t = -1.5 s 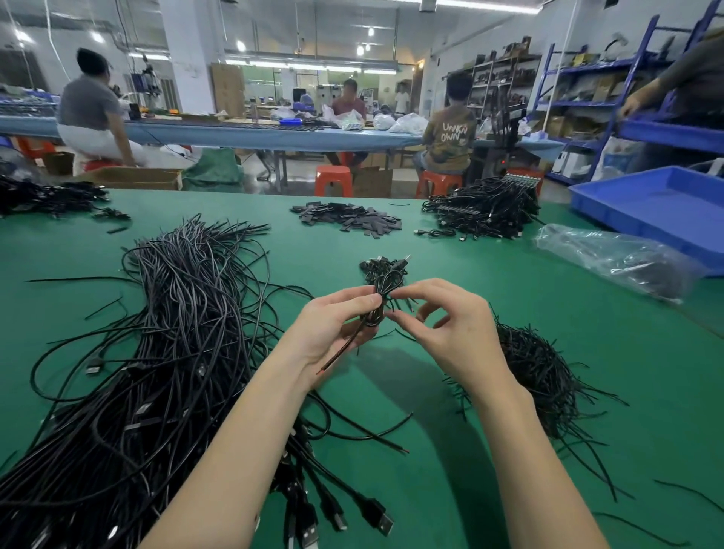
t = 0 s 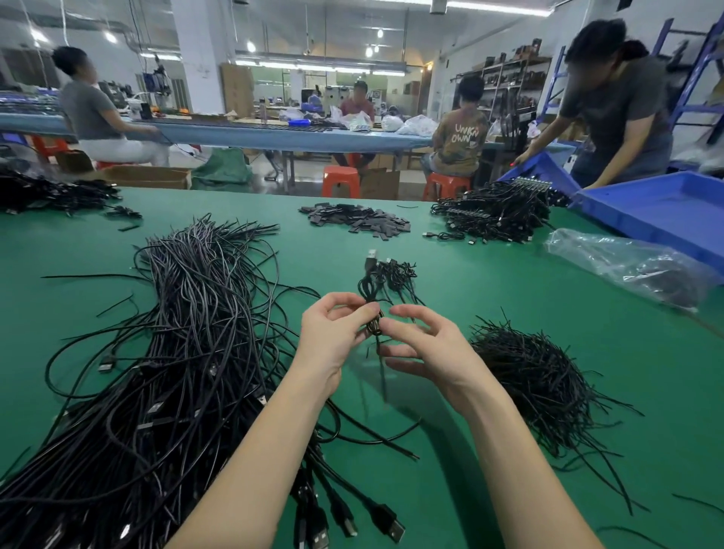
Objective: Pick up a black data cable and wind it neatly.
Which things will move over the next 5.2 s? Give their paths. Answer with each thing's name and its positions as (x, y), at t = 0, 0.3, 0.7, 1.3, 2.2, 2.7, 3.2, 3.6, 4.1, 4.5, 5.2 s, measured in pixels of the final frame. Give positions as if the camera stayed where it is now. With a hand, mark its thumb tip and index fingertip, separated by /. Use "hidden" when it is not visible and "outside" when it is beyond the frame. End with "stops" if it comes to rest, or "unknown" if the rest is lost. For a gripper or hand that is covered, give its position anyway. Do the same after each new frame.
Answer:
black data cable: (372, 308) (388, 307) (392, 282) (395, 276) hidden hidden hidden hidden hidden hidden hidden
black data cable: hidden hidden hidden hidden (338, 427) (365, 377) (423, 271) (419, 239) (419, 327) (401, 315) (398, 353)
left hand: (378, 307)/(366, 302) (372, 303)/(361, 300) (368, 303)/(359, 305) (365, 306)/(360, 307) (371, 308)/(372, 313) (365, 293)/(370, 303) (387, 297)/(359, 330) (400, 283)/(376, 248) (398, 248)/(429, 262) (348, 242)/(365, 248) (398, 274)/(441, 292)
right hand: (381, 320)/(388, 311) (380, 319)/(389, 317) (391, 277)/(396, 276) (397, 307)/(393, 306) (346, 415)/(357, 417) (367, 356)/(373, 370) (481, 256)/(473, 241) (507, 253)/(513, 228) (441, 274)/(417, 263) (407, 335)/(414, 365) (437, 318)/(442, 318)

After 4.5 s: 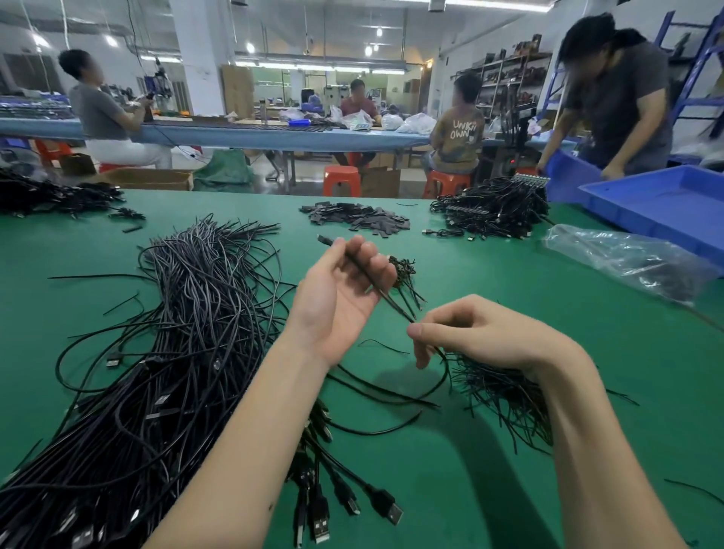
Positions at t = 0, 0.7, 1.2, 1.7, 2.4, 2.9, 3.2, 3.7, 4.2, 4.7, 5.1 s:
black data cable: (398, 308) (396, 345) (371, 322) (379, 318) (374, 312) (385, 313) (364, 286) (365, 296) (372, 309) (374, 299) (366, 295)
left hand: (346, 238)/(362, 243) (394, 267)/(435, 284) (333, 238)/(379, 232) (390, 282)/(414, 310) (388, 273)/(424, 300) (390, 283)/(413, 309) (350, 254)/(390, 256) (360, 252)/(375, 269) (396, 285)/(395, 316) (372, 276)/(398, 297) (352, 260)/(376, 273)
right hand: (404, 327)/(411, 356) (434, 311)/(439, 311) (406, 383)/(409, 383) (403, 281)/(397, 277) (422, 334)/(410, 308) (420, 301)/(406, 298) (404, 326)/(399, 323) (385, 291)/(385, 312) (382, 343)/(410, 334) (398, 296)/(401, 290) (396, 324)/(400, 309)

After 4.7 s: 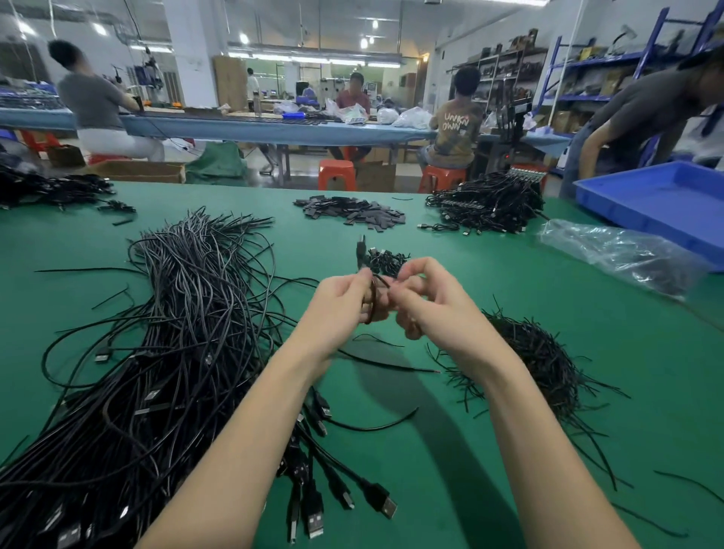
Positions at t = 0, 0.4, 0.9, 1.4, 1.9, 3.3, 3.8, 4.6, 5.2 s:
black data cable: (369, 292) (361, 288) (381, 295) (382, 284) (403, 286) (376, 290) (381, 289) (389, 293) (386, 281)
black twist tie: hidden hidden hidden hidden hidden (436, 359) (423, 303) (395, 297) (400, 295)
left hand: (367, 269)/(393, 291) (347, 253)/(371, 266) (369, 261)/(374, 284) (376, 283)/(385, 289) (391, 307)/(397, 296) (375, 294)/(371, 295) (374, 293)/(371, 294) (385, 286)/(387, 295) (375, 277)/(375, 285)
right hand: (393, 289)/(396, 284) (390, 318)/(395, 303) (396, 288)/(379, 284) (387, 288)/(385, 276) (393, 275)/(390, 289) (444, 353)/(450, 348) (415, 277)/(415, 285) (397, 296)/(397, 273) (403, 307)/(397, 301)

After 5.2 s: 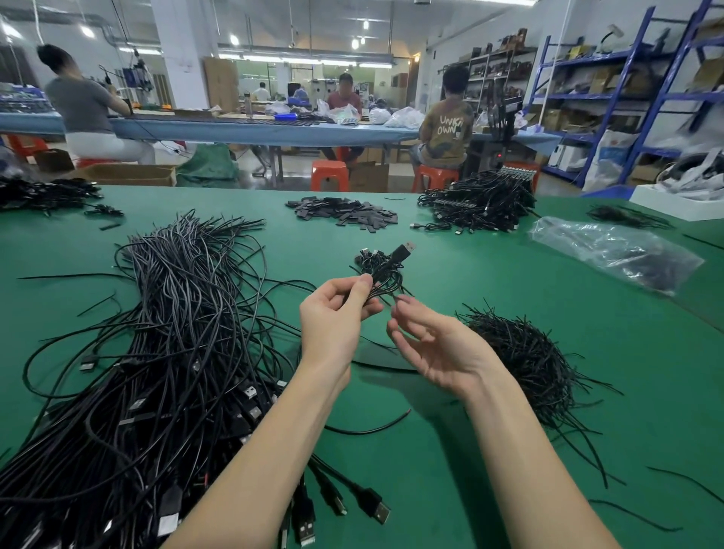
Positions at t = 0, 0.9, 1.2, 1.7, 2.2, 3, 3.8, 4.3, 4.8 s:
black data cable: (377, 283) (415, 346) (380, 312) (369, 302) (383, 301) (366, 300) (377, 306) (372, 304) (379, 301)
black twist tie: (391, 297) (406, 330) (384, 303) (384, 299) (395, 293) (381, 293) (387, 297) stops
left hand: (366, 279)/(367, 287) (405, 345)/(402, 346) (385, 313)/(383, 312) (380, 304)/(384, 304) (394, 306)/(388, 290) (374, 289)/(364, 276) (385, 298)/(378, 284) stops
right hand: (394, 309)/(388, 303) (406, 333)/(408, 333) (390, 301)/(386, 303) (385, 303)/(388, 307) (399, 295)/(400, 304) (396, 294)/(394, 281) (390, 299)/(390, 296) (383, 303)/(382, 307) (389, 290)/(388, 297)

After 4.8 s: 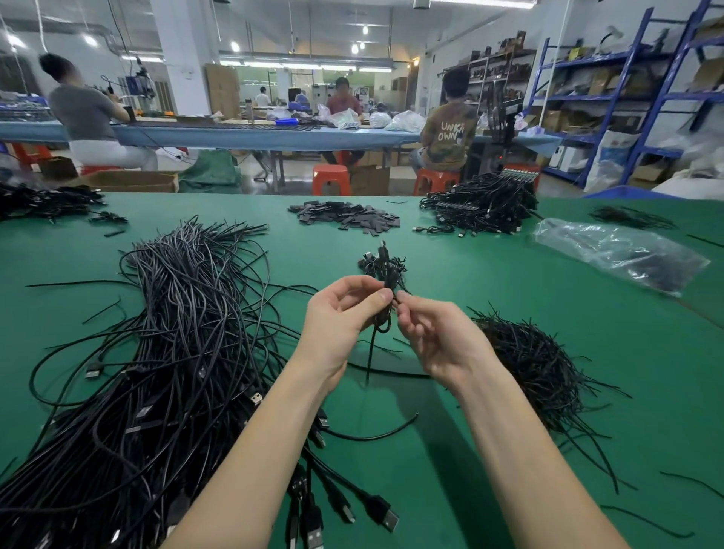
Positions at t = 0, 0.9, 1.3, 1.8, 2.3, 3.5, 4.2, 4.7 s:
black data cable: (384, 306) (375, 309) (379, 312) (390, 301) (386, 277) (394, 274) hidden hidden
black data cable: hidden hidden hidden hidden hidden hidden (346, 389) (394, 341)
left hand: (389, 297)/(382, 286) (381, 295)/(366, 287) (386, 298)/(372, 292) (394, 299)/(383, 291) (357, 296)/(349, 301) (381, 350)/(374, 355) (346, 322)/(352, 323) (381, 314)/(367, 338)
right hand: (393, 294)/(393, 301) (397, 311)/(398, 291) (399, 307)/(395, 300) (404, 307)/(400, 313) (377, 280)/(388, 277) (430, 346)/(420, 342) (338, 394)/(356, 386) (409, 336)/(411, 339)

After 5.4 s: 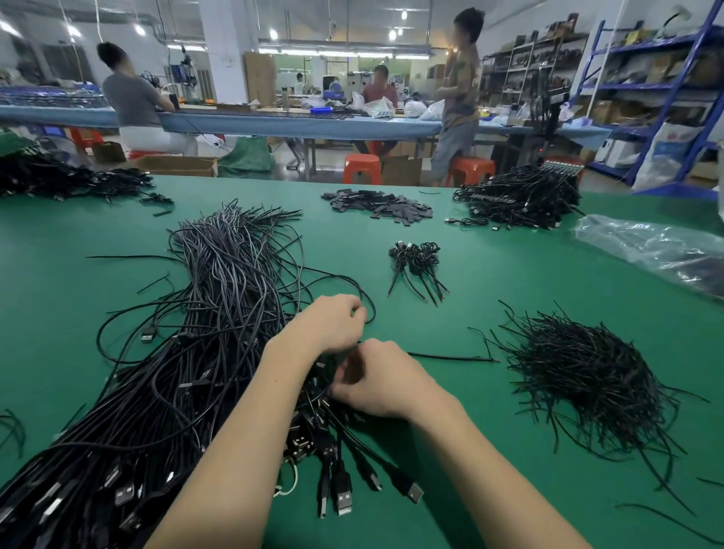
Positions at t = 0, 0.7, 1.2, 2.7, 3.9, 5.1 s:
black data cable: (336, 383) (466, 288) (409, 321) (386, 290) (413, 320) (417, 297)
left hand: (357, 310)/(363, 319) (464, 299)/(472, 327) (375, 229)/(386, 248) (378, 235)/(424, 235) (424, 285)/(450, 329) (416, 271)/(435, 294)
right hand: (331, 383)/(342, 382) (466, 254)/(461, 260) (405, 318)/(394, 331) (447, 348)/(442, 325) (456, 294)/(448, 285) (423, 325)/(421, 328)

